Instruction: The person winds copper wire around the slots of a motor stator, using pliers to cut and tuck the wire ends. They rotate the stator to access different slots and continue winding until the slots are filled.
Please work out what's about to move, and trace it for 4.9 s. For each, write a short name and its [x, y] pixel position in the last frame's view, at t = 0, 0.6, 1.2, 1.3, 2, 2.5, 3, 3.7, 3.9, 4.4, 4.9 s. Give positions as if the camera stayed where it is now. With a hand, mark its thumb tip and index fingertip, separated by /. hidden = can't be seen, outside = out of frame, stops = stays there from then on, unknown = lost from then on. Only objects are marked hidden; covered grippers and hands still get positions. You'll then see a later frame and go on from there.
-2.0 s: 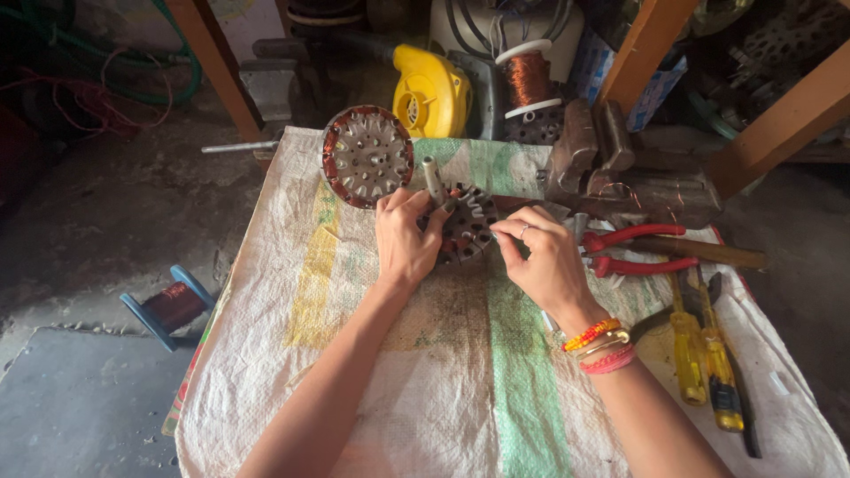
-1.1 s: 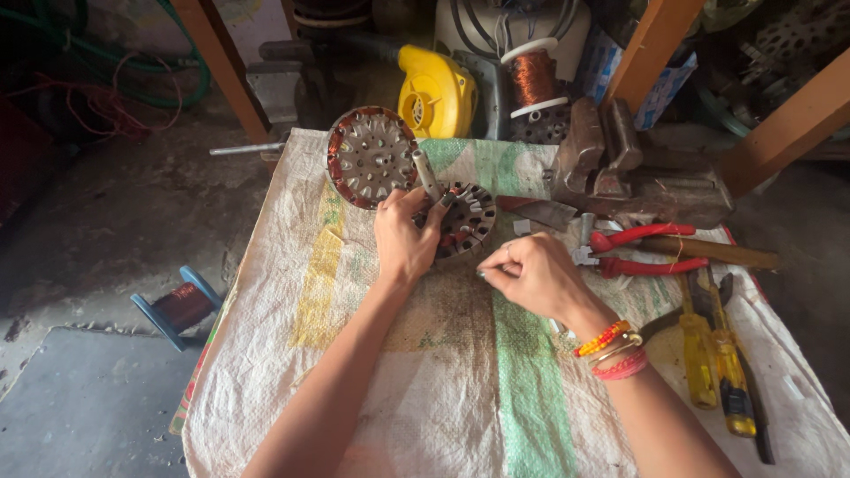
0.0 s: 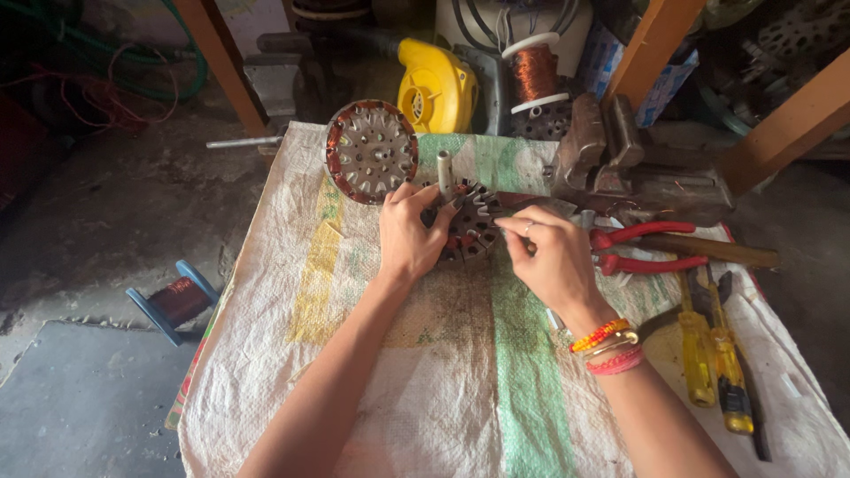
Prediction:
right hand: [508, 231]/[498, 218] [505, 249]/[500, 240] [515, 229]/[508, 222] [529, 215]/[524, 209] [509, 226]/[501, 216] [498, 240]/[491, 236] [554, 211]/[555, 184] [506, 239]/[500, 232] [501, 248]/[493, 246] [533, 208]/[530, 205] [541, 221]/[538, 180]

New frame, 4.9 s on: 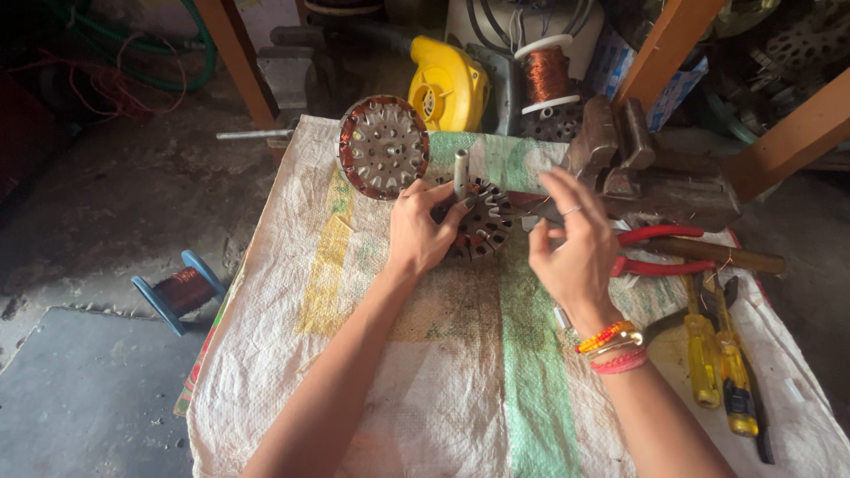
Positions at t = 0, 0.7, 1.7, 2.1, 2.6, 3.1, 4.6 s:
slotted motor stator with metal shaft: [469, 216] [466, 215] [462, 213] [464, 214] [459, 212] [453, 215] [449, 227]
red-handled pliers: [631, 251] [631, 251] [631, 251] [631, 251] [631, 251] [631, 251] [620, 268]
left hand: [464, 208]/[460, 184] [457, 205]/[451, 184] [450, 195]/[448, 178] [449, 197]/[446, 181] [439, 186]/[396, 143] [499, 256]/[505, 209] [496, 267]/[505, 258]
right hand: [548, 222]/[545, 181] [530, 228]/[514, 214] [512, 256]/[504, 263] [588, 217]/[582, 209] [538, 227]/[536, 186] [516, 253]/[511, 234] [640, 294]/[623, 232]

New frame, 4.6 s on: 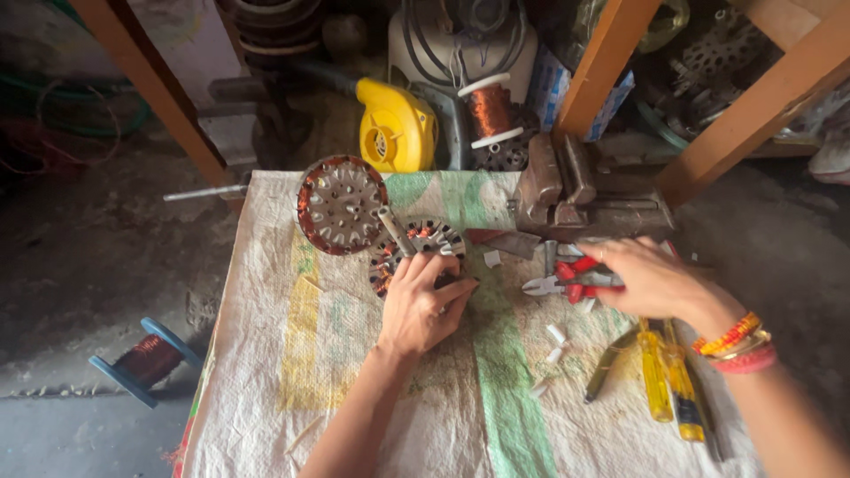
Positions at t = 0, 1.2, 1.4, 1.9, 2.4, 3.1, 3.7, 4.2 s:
red-handled pliers: [580, 280] [537, 288] [542, 281] [532, 282] [532, 290] [574, 329] stops
thin copper wire strand: hidden hidden hidden hidden hidden [444, 304] [459, 250] [474, 253]
left hand: [466, 293]/[474, 283] [478, 299]/[478, 294] [479, 297]/[476, 293] [478, 298]/[476, 295] [479, 300]/[468, 299] [471, 293]/[464, 288] [452, 245]/[468, 267] [466, 258]/[481, 268]
right hand: [601, 297]/[579, 240] [551, 301]/[566, 303] [561, 288]/[570, 290] [547, 284]/[556, 281] [539, 306]/[551, 289] [606, 245]/[585, 252] [491, 241]/[474, 225] [510, 227]/[493, 217]

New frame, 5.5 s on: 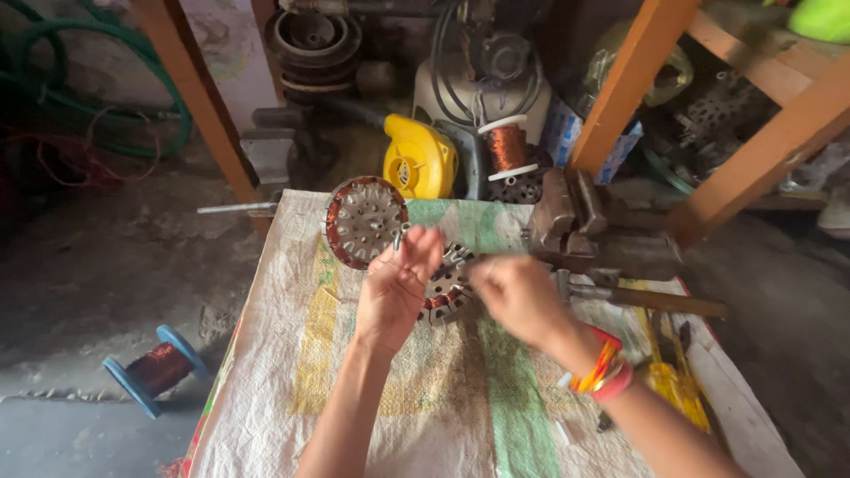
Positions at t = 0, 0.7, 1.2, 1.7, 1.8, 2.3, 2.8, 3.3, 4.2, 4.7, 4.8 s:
thin copper wire strand: [428, 262] [396, 245] [417, 253] [482, 308] [507, 315] [445, 267] [448, 274] [421, 242] [447, 293] [450, 296] [447, 290]
left hand: [407, 249]/[420, 240] [347, 242]/[393, 210] [360, 246]/[420, 227] [494, 345]/[513, 327] [504, 336]/[519, 329] [418, 249]/[432, 259] [436, 276]/[458, 255] [398, 242]/[429, 216] [441, 262]/[447, 301] [448, 273]/[458, 303] [430, 259]/[440, 306]
right hand: [473, 271]/[465, 271] [466, 276]/[449, 261] [486, 263]/[474, 254] [489, 266]/[469, 275] [513, 248]/[493, 259] [472, 286]/[464, 236] [460, 305]/[450, 301] [454, 297]/[445, 288] [498, 268]/[489, 256] [478, 285]/[479, 269] [481, 270]/[479, 257]

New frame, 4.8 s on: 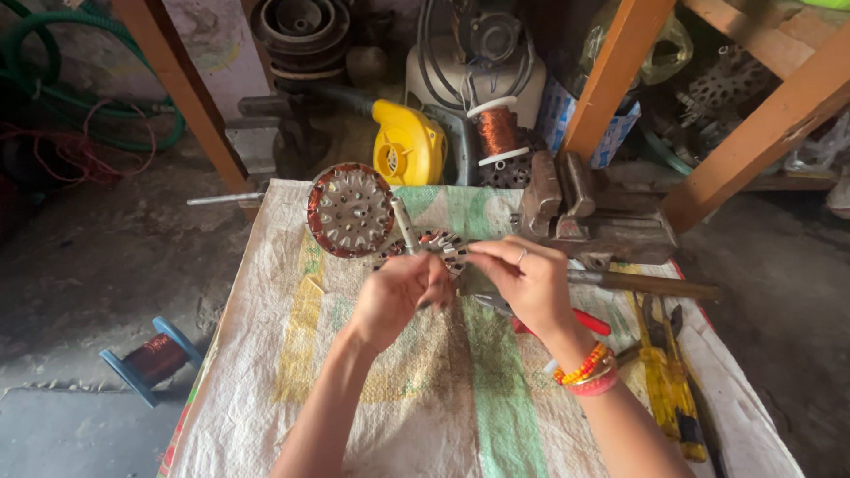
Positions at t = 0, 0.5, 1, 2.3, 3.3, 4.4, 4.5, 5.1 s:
thin copper wire strand: [437, 278] [450, 284] [441, 286] [448, 287] [439, 292] [430, 262] [418, 235] [436, 266]
left hand: [419, 247]/[429, 294] [436, 255]/[460, 294] [439, 260]/[448, 296] [436, 261]/[456, 278] [434, 264]/[445, 302] [404, 246]/[443, 269] [383, 239]/[418, 232] [423, 252]/[444, 263]
right hand: [473, 257]/[470, 244] [485, 258]/[475, 238] [476, 266]/[466, 247] [468, 269]/[467, 263] [468, 263]/[469, 258] [465, 266]/[469, 260] [451, 276]/[455, 268] [458, 278]/[453, 277]

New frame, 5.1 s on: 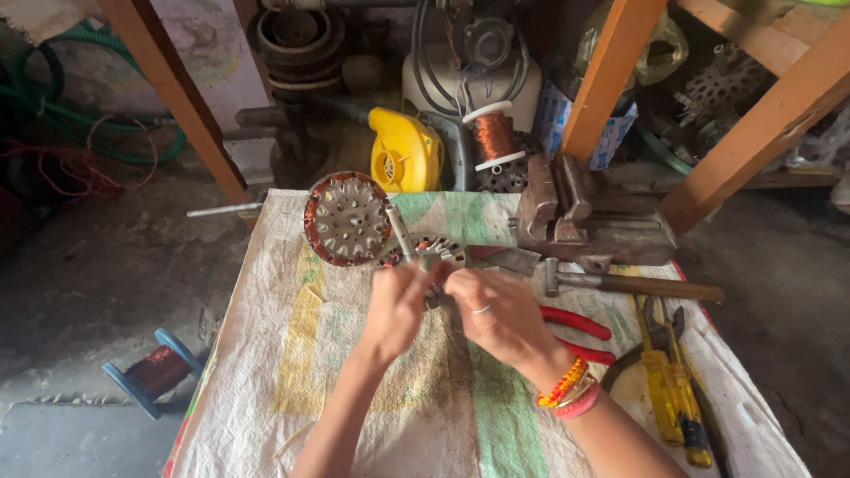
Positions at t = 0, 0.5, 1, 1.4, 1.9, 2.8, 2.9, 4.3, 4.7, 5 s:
thin copper wire strand: [436, 272] [439, 287] [441, 264] [406, 235] [412, 240] [429, 295] [405, 238] [436, 283] [442, 251] [436, 301]
left hand: [423, 258]/[444, 269] [424, 268]/[442, 291] [432, 274]/[447, 263] [396, 248]/[427, 250] [370, 243]/[412, 244] [421, 261]/[438, 301] [371, 242]/[405, 252] [409, 253]/[429, 282] [430, 261]/[453, 247] [425, 269]/[444, 298]
right hand: [458, 284]/[452, 283] [461, 284]/[460, 280] [467, 283]/[460, 277] [454, 288]/[455, 284] [455, 286]/[458, 283] [462, 273]/[474, 266] [451, 282]/[459, 275] [466, 273]/[469, 269] [463, 289]/[453, 280] [462, 280]/[466, 272]

